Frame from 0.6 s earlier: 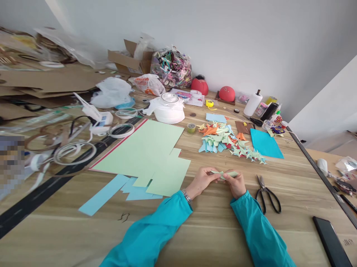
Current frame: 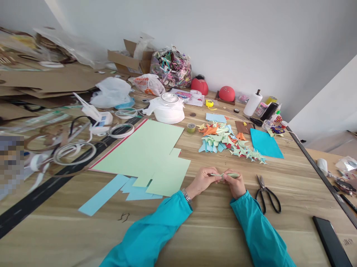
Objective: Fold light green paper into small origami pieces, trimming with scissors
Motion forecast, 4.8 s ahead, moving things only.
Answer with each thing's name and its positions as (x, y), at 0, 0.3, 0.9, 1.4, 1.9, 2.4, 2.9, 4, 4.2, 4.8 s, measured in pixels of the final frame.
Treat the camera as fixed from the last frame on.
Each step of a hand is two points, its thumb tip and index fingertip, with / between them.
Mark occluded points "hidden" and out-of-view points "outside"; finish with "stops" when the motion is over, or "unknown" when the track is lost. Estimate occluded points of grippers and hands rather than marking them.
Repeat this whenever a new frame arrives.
small folded light green paper: (224, 176) (224, 175) (226, 174) (226, 176) (223, 165) (227, 171) (226, 173) (226, 177) (226, 179) (227, 176)
left hand: (224, 178)/(221, 182) (224, 177)/(221, 179) (218, 168)/(220, 175) (224, 178)/(221, 182) (218, 168)/(216, 174) (223, 176)/(218, 180) (223, 175)/(220, 184) (224, 179)/(218, 190) stops
right hand: (223, 175)/(223, 177) (224, 174)/(224, 177) (225, 173)/(226, 174) (223, 176)/(222, 177) (228, 171)/(227, 166) (221, 177)/(222, 179) (220, 180)/(222, 181) (223, 176)/(225, 179) stops

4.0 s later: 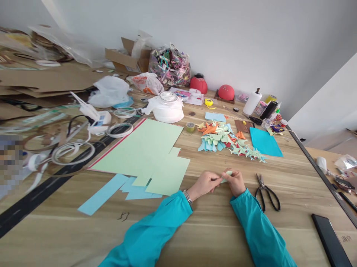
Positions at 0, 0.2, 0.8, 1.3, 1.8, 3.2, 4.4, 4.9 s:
small folded light green paper: (226, 176) (225, 177) (226, 174) (225, 176) (225, 174) (224, 176) (223, 168) (224, 168)
left hand: (224, 178)/(218, 189) (223, 178)/(218, 188) (222, 177)/(216, 188) (222, 177)/(218, 188) (222, 177)/(218, 187) (223, 176)/(222, 182) (220, 169)/(221, 173) (219, 172)/(220, 162)
right hand: (223, 174)/(224, 178) (226, 171)/(224, 176) (222, 175)/(223, 178) (228, 168)/(224, 176) (224, 173)/(223, 174) (223, 173)/(222, 176) (226, 168)/(221, 178) (225, 170)/(224, 173)

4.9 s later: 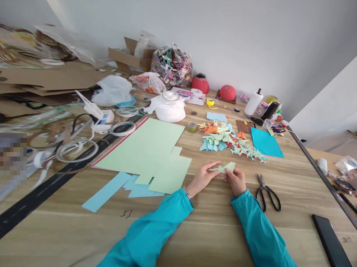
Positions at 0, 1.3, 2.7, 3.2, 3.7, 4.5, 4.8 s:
left hand: (221, 172)/(222, 162) (223, 175)/(222, 169) stops
right hand: (227, 169)/(225, 172) (224, 172)/(224, 175) stops

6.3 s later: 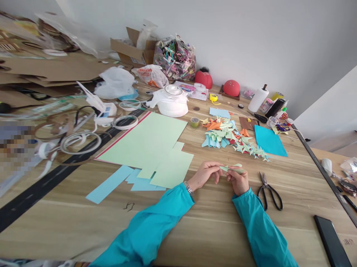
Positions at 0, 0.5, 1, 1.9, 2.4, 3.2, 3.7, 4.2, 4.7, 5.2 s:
small folded light green paper: (230, 168) (231, 168) (230, 168) (229, 169) (230, 171) (227, 168) (227, 171) (224, 175) (224, 182) (223, 184)
left hand: (221, 168)/(226, 167) (220, 168)/(226, 167) (220, 168)/(226, 160) (225, 172)/(225, 171) (226, 171)/(225, 175) (223, 169)/(219, 175) (225, 173)/(221, 176) (223, 167)/(218, 174) (226, 174)/(218, 179) (226, 173)/(218, 179)
right hand: (228, 171)/(229, 168) (229, 171)/(229, 168) (229, 170)/(229, 168) (225, 173)/(226, 172) (224, 175)/(225, 174) (234, 170)/(232, 166) (224, 174)/(233, 158) (227, 170)/(229, 162) (219, 182)/(221, 177) (220, 181)/(222, 175)

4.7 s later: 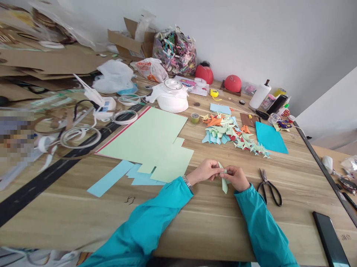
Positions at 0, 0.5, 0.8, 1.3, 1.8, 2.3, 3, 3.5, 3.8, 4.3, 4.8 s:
left hand: (226, 170)/(218, 175) (226, 169)/(218, 175) (226, 170)/(218, 176) (226, 168)/(220, 172) (225, 166)/(221, 172) (225, 165)/(221, 170) (224, 162)/(221, 169) (222, 161)/(219, 169) (221, 159)/(220, 169) (223, 161)/(219, 168) (228, 168)/(222, 171)

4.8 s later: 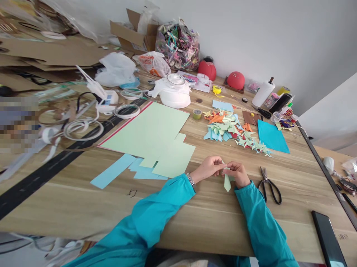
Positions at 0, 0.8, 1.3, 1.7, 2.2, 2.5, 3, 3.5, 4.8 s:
left hand: (229, 165)/(223, 168) (228, 163)/(221, 169) (228, 165)/(222, 169) (228, 165)/(222, 170) (229, 166)/(224, 171) (227, 161)/(224, 169) (226, 159)/(222, 168) (224, 156)/(222, 165) (228, 165)/(222, 169)

